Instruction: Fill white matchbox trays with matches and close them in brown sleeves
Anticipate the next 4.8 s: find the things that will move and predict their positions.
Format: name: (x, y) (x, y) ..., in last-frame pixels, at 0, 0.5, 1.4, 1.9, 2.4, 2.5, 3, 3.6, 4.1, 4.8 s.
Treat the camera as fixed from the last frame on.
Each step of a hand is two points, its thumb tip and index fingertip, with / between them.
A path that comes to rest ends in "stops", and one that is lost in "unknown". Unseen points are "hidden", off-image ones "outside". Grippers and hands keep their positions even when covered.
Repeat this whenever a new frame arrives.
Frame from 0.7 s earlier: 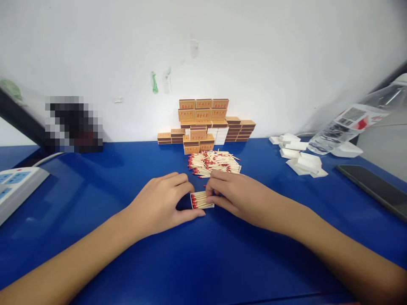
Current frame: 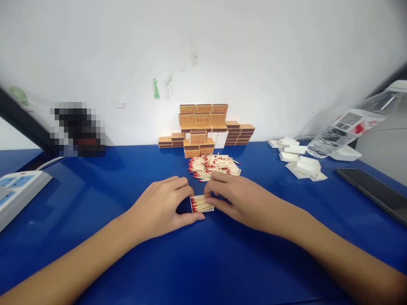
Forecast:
red-tipped match: hidden (210, 188) (199, 201) hidden hidden hidden hidden hidden hidden hidden
red-tipped match: hidden hidden hidden hidden hidden hidden hidden hidden (212, 184) (202, 200)
right hand: (209, 198)/(209, 202) (216, 189)/(218, 191) (207, 203)/(211, 206) (206, 201)/(206, 205) (209, 198)/(213, 202) (209, 196)/(213, 200) (207, 195)/(209, 200) (209, 199)/(206, 204) (217, 181)/(218, 185) (210, 197)/(214, 200)

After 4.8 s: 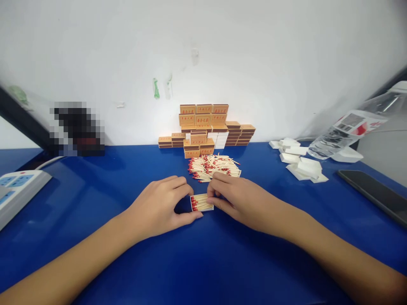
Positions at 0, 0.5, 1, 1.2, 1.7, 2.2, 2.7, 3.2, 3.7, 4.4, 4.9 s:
white matchbox tray: (202, 202) (202, 203) (203, 205) (204, 203) (203, 199) (201, 198) (202, 198) (204, 196) (213, 179) (217, 175) (207, 164)
brown matchbox sleeve: (248, 127) (248, 127) (248, 127) (248, 127) (247, 120) (248, 123) (206, 176) (193, 175) (192, 176) (198, 177) (196, 168)
left hand: (199, 212)/(191, 200) (199, 212)/(190, 200) (201, 214)/(192, 202) (201, 213)/(193, 200) (201, 207)/(193, 197) (200, 206)/(192, 195) (197, 191)/(197, 166) (189, 184)/(187, 168) (188, 185)/(188, 171) (192, 188)/(191, 171) (193, 181)/(189, 166)
right hand: (210, 199)/(214, 202) (209, 199)/(212, 204) (208, 200)/(210, 201) (210, 194)/(214, 196) (237, 118)/(238, 126) (235, 110)/(235, 112) (214, 164)/(225, 175) (212, 207)/(214, 194) (220, 187)/(217, 177) (221, 182)/(219, 175) (208, 192)/(202, 166)

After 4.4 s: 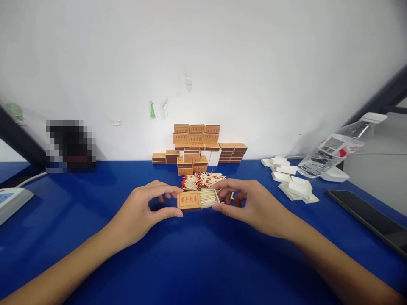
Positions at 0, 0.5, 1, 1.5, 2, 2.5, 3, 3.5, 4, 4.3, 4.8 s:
white matchbox tray: (209, 198) (199, 186) hidden hidden hidden hidden hidden hidden hidden hidden hidden
brown matchbox sleeve: (189, 200) (187, 190) (156, 159) (159, 153) stops
white matchbox tray: (300, 186) (300, 186) (300, 186) (300, 186) (300, 186) (300, 183) (245, 207) (191, 225) (183, 223) (178, 216) (180, 219)
left hand: (183, 211)/(184, 192) (184, 203)/(182, 187) (155, 164)/(150, 156) (158, 157)/(154, 150) (167, 189)/(165, 179) (177, 215)/(177, 214) (181, 219)/(182, 213) (199, 251)/(193, 215) (187, 230)/(189, 215) (180, 224)/(180, 210) (184, 228)/(184, 198)
right hand: (213, 205)/(212, 196) (199, 216)/(195, 187) (207, 214)/(196, 204) (211, 209)/(209, 218) (279, 155)/(276, 157) (290, 186)/(294, 181) (244, 214)/(239, 195) (200, 227)/(194, 220) (188, 187)/(192, 183) (191, 185)/(195, 185) (201, 190)/(211, 195)

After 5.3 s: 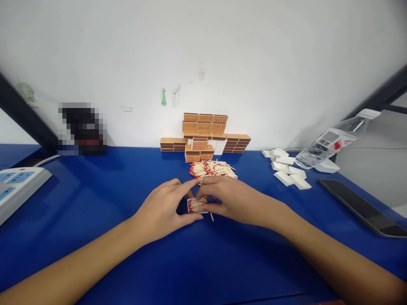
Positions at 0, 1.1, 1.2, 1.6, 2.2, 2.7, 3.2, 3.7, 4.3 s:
red-tipped match: (211, 215) (214, 208) (217, 203) (202, 200) hidden hidden hidden hidden hidden
left hand: (200, 216)/(200, 182) (199, 210)/(197, 195) (199, 210)/(197, 197) (199, 212)/(197, 200) (197, 211)/(196, 200) (199, 212)/(197, 201) (198, 214)/(200, 197) (199, 213)/(196, 202) (199, 214)/(197, 204)
right hand: (200, 208)/(201, 206) (223, 210)/(227, 214) (225, 204)/(227, 208) (208, 201)/(207, 203) (207, 203)/(209, 206) stops

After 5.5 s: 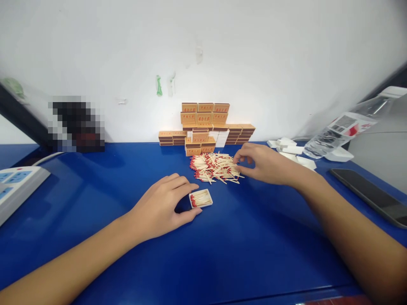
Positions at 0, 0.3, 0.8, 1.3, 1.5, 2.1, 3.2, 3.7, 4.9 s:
bunch of red-tipped matches: hidden hidden (232, 168) (237, 163) (232, 170) (202, 195) (202, 197) (201, 197) (200, 200)
left hand: (199, 207)/(200, 189) (200, 207)/(201, 189) (199, 207)/(200, 189) (199, 207)/(200, 188) (198, 206)/(200, 186) (199, 207)/(201, 176) (188, 187)/(186, 191) (201, 208)/(197, 197) (200, 207)/(200, 198)
right hand: (235, 166)/(236, 166) (233, 169)/(237, 171) (232, 170)/(240, 173) (238, 167)/(244, 168) (233, 173)/(239, 175) (213, 200)/(214, 199) (212, 197)/(215, 201) (212, 191)/(212, 191) (209, 196)/(215, 201)

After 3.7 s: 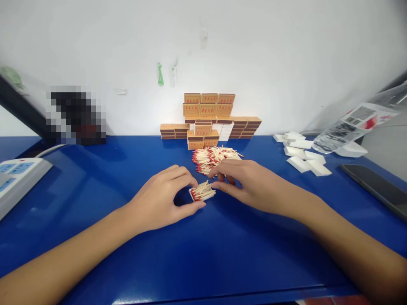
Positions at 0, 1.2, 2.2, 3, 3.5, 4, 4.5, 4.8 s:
red-tipped match: hidden hidden (193, 190) (184, 197) (186, 187) (193, 189) (194, 184) (195, 183)
left hand: (203, 202)/(199, 191) (202, 201)/(202, 192) (200, 195)/(192, 195) (190, 203)/(179, 198) (184, 190)/(180, 195) (193, 193)/(191, 197) (195, 188)/(192, 192) (196, 187)/(193, 192)
right hand: (215, 185)/(214, 185) (211, 190)/(218, 195) (212, 189)/(213, 194) (219, 183)/(220, 189) (216, 197)/(221, 201) (212, 197)/(216, 202) (211, 197)/(214, 202) (214, 198)/(219, 202)

